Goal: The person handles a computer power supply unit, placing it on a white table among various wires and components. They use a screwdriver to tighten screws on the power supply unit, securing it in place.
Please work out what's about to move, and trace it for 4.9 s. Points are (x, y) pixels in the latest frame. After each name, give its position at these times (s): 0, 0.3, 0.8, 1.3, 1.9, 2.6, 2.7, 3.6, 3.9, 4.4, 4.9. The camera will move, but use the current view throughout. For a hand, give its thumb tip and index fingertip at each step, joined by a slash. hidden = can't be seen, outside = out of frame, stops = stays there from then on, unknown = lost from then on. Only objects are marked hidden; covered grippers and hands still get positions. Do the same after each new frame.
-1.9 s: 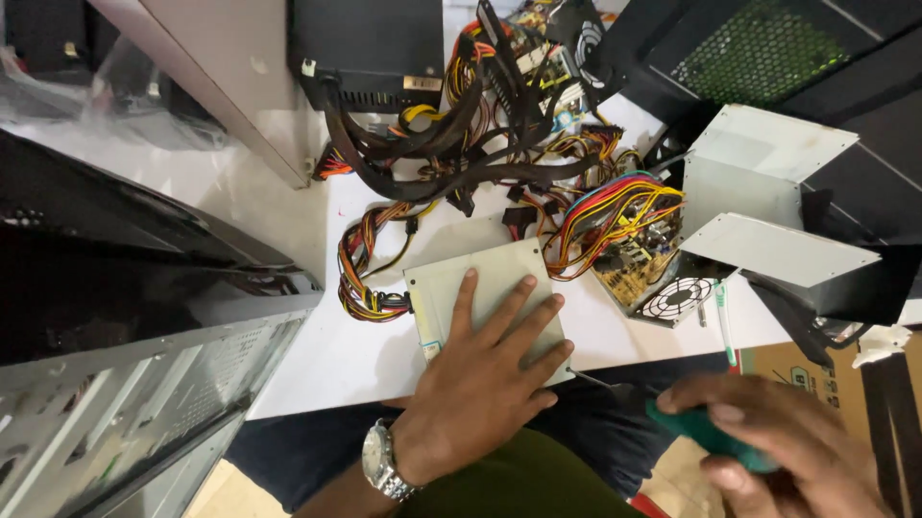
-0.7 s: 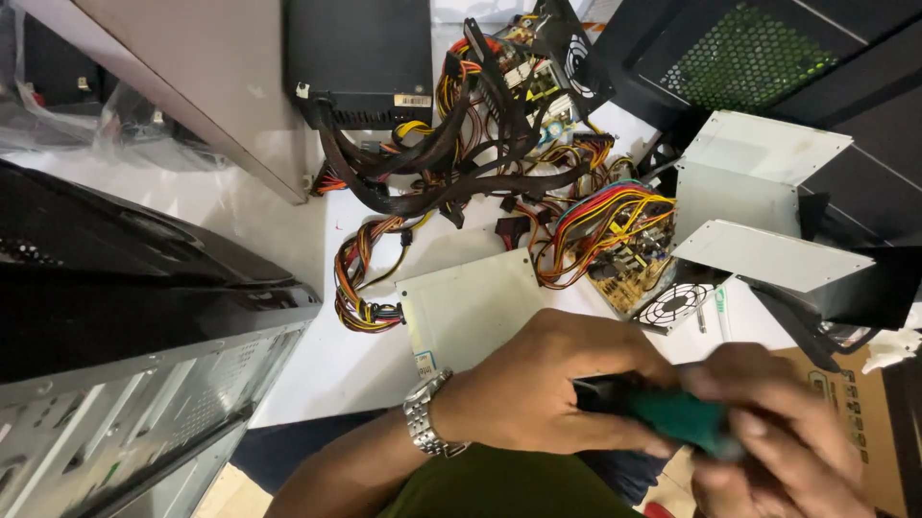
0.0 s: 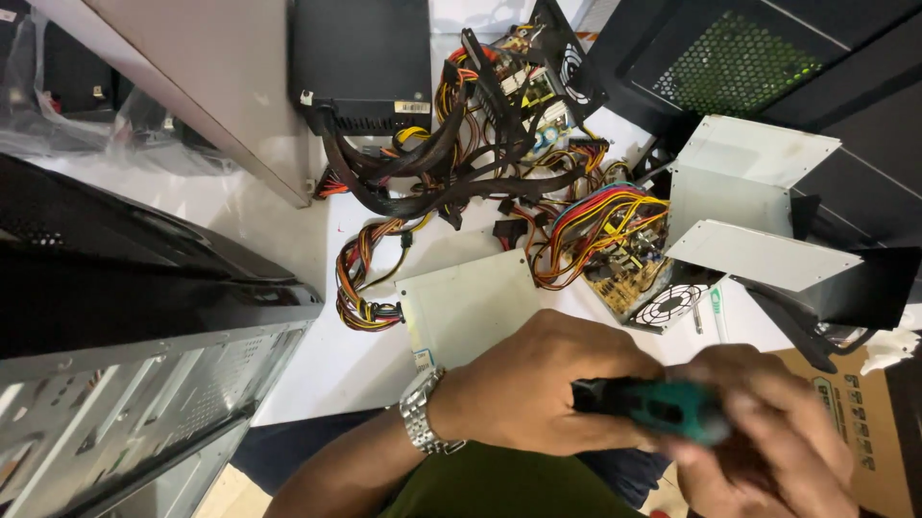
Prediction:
green-handled screwdriver: (655, 404) (656, 396) (667, 397) (656, 405) (669, 399) (711, 400) (724, 401) (810, 426) (762, 424) (746, 425) (777, 427)
left hand: (659, 443)/(647, 396) (647, 423)/(652, 386) (643, 420)/(655, 386) (644, 429)/(637, 390) (639, 421)/(649, 388) (557, 404)/(542, 390) (557, 403)/(542, 388) (534, 290)/(526, 295) (500, 222)/(502, 242) (543, 190)/(544, 209) (517, 331)/(504, 269)
right hand: (673, 443)/(740, 384) (694, 442)/(722, 384) (725, 444)/(753, 380) (670, 442)/(738, 400) (679, 436)/(747, 394) (717, 417)/(820, 396) (737, 423)/(853, 407) (854, 453)/outside (775, 437)/(845, 410) (739, 433)/(790, 403) (807, 416)/(788, 398)

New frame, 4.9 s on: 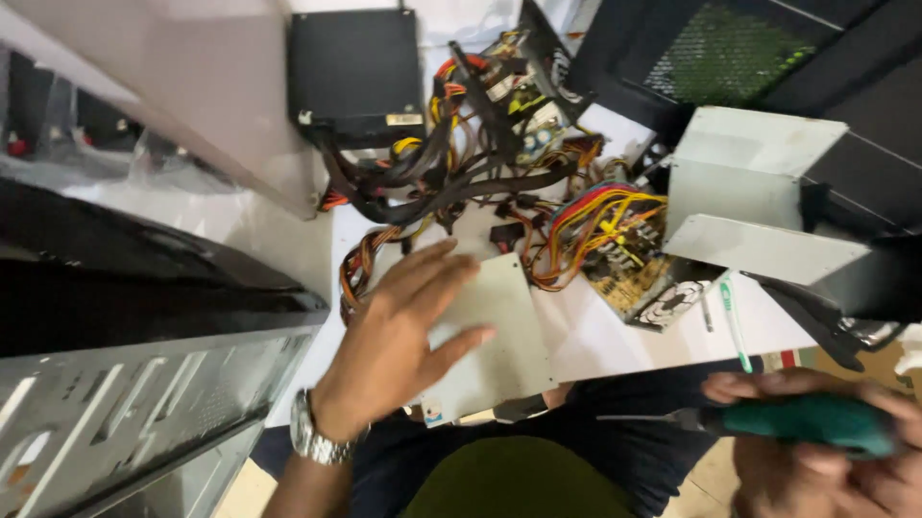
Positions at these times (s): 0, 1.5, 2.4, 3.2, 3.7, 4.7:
green-handled screwdriver: (771, 422) (583, 234) (519, 233) (554, 227) (550, 236) (571, 215)
left hand: (494, 328)/(481, 268) (473, 351)/(436, 286) (494, 317)/(494, 242) (562, 264)/(503, 238) (559, 266)/(518, 235) (563, 264)/(539, 231)
right hand: (800, 410)/(783, 391) (589, 244)/(642, 201) (554, 242)/(542, 179) (546, 244)/(562, 190) (555, 267)/(567, 213) (571, 224)/(604, 173)

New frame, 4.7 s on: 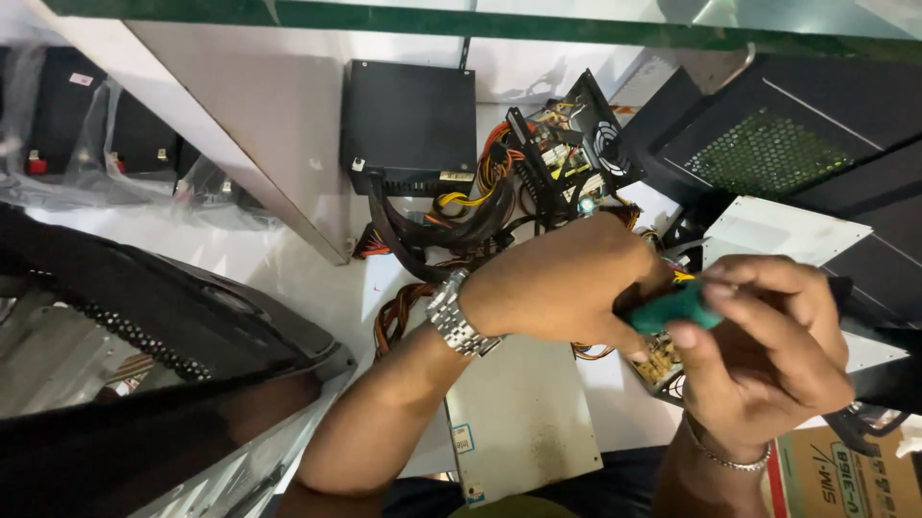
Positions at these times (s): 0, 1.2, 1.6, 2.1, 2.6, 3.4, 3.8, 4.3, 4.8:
green-handled screwdriver: (663, 311) (658, 307) (665, 305) (664, 329) (665, 314) (664, 309) (667, 305) (661, 324) (647, 289)
left hand: (641, 354)/(618, 317) (633, 358)/(597, 317) (638, 351)/(596, 308) (635, 366)/(605, 330) (645, 355)/(603, 320) (634, 353)/(605, 317) (643, 353)/(602, 312) (638, 364)/(607, 317) (635, 339)/(591, 300)
right hand: (678, 327)/(711, 279) (694, 326)/(692, 282) (660, 321)/(705, 275) (684, 357)/(705, 321) (674, 331)/(703, 284) (665, 341)/(692, 281) (667, 329)/(717, 278) (665, 347)/(704, 298) (678, 314)/(702, 298)

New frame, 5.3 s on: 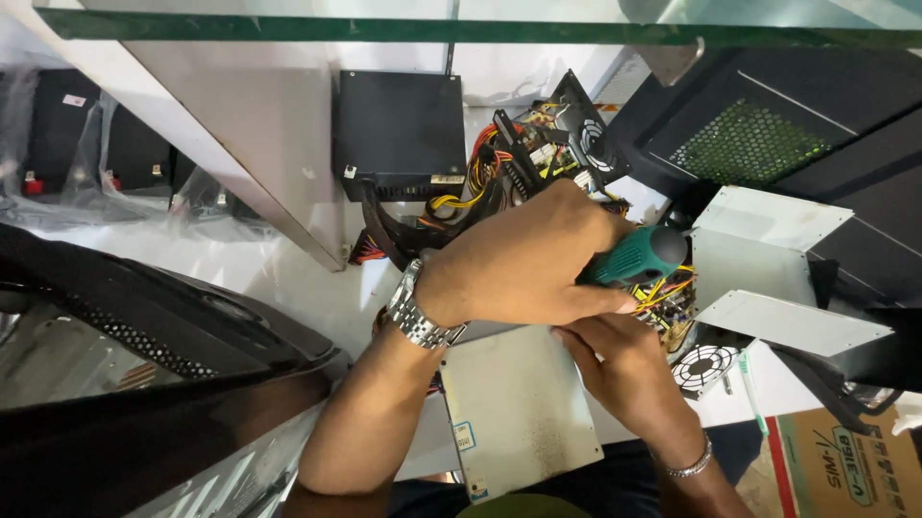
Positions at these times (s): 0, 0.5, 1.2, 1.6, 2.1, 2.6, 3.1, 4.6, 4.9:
green-handled screwdriver: (631, 259) (634, 257) (642, 256) (648, 249) (720, 358) (574, 370) (516, 360) (463, 361) (461, 366)
left hand: (631, 302)/(583, 274) (635, 304)/(587, 274) (640, 297)/(598, 273) (646, 291)/(600, 268) (686, 392)/(668, 344) (475, 414)/(431, 353) (462, 419)/(437, 355) (433, 403)/(438, 345) (435, 392)/(473, 329)
right hand: (562, 334)/(562, 325) (574, 332)/(576, 319) (662, 215)/(662, 226) (674, 195)/(665, 199) (704, 370)/(738, 308) (574, 389)/(632, 338) (517, 377)/(547, 329) (472, 387)/(469, 328) (483, 391)/(463, 347)

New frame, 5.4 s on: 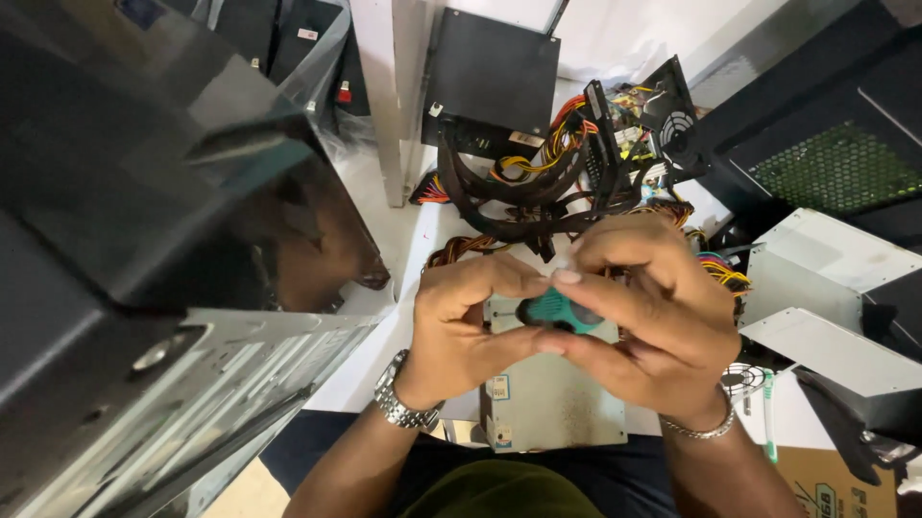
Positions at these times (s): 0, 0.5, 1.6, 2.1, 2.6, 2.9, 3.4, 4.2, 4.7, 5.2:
green-handled screwdriver: (552, 308) (545, 294) (555, 288) (557, 313) (546, 307) (541, 305) (548, 291) (537, 302) (540, 302) (541, 281)
left hand: (568, 344)/(544, 293) (561, 320)/(541, 308) (550, 320)/(562, 271) (556, 331)/(563, 309) (553, 323)/(545, 288) (545, 325)/(539, 285) (543, 316)/(543, 292) (554, 328)/(523, 301) (536, 328)/(537, 294) (528, 342)/(506, 276)
right hand: (543, 344)/(565, 270) (561, 317)/(560, 257) (566, 314)/(578, 264) (574, 339)/(549, 306) (551, 335)/(541, 288) (536, 332)/(533, 269) (557, 310)/(554, 262) (542, 329)/(541, 277) (528, 339)/(540, 290) (541, 303)/(546, 250)

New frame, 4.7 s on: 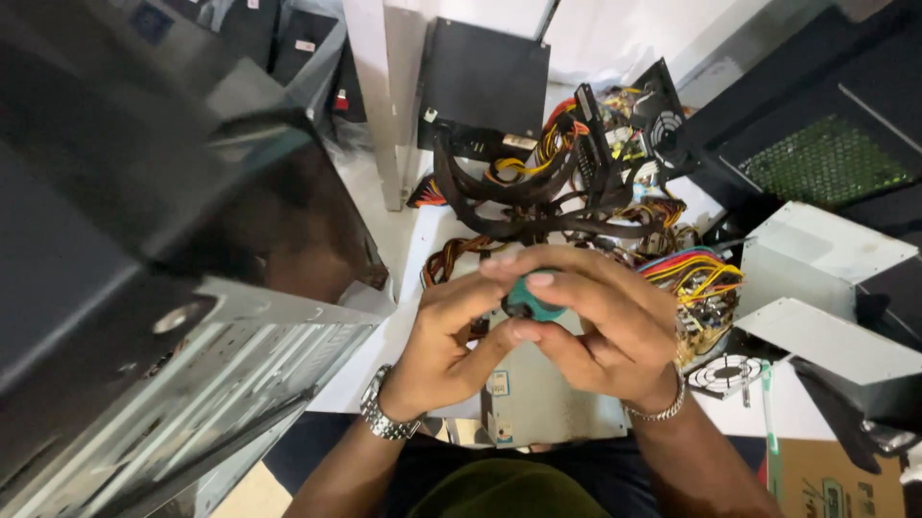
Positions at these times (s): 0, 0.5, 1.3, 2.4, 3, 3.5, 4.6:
green-handled screwdriver: (532, 295) (530, 274) (533, 283) hidden hidden hidden hidden
left hand: (529, 321)/(530, 289) (522, 337)/(499, 272) (511, 348)/(497, 298) (510, 358)/(488, 302) (505, 358)/(486, 306) (493, 358)/(488, 302) (506, 358)/(487, 302)
right hand: (520, 330)/(529, 282) (531, 296)/(534, 244) (554, 305)/(537, 261) (564, 308)/(569, 332) (518, 394)/(575, 380) (551, 390)/(567, 401) (538, 365)/(550, 349)

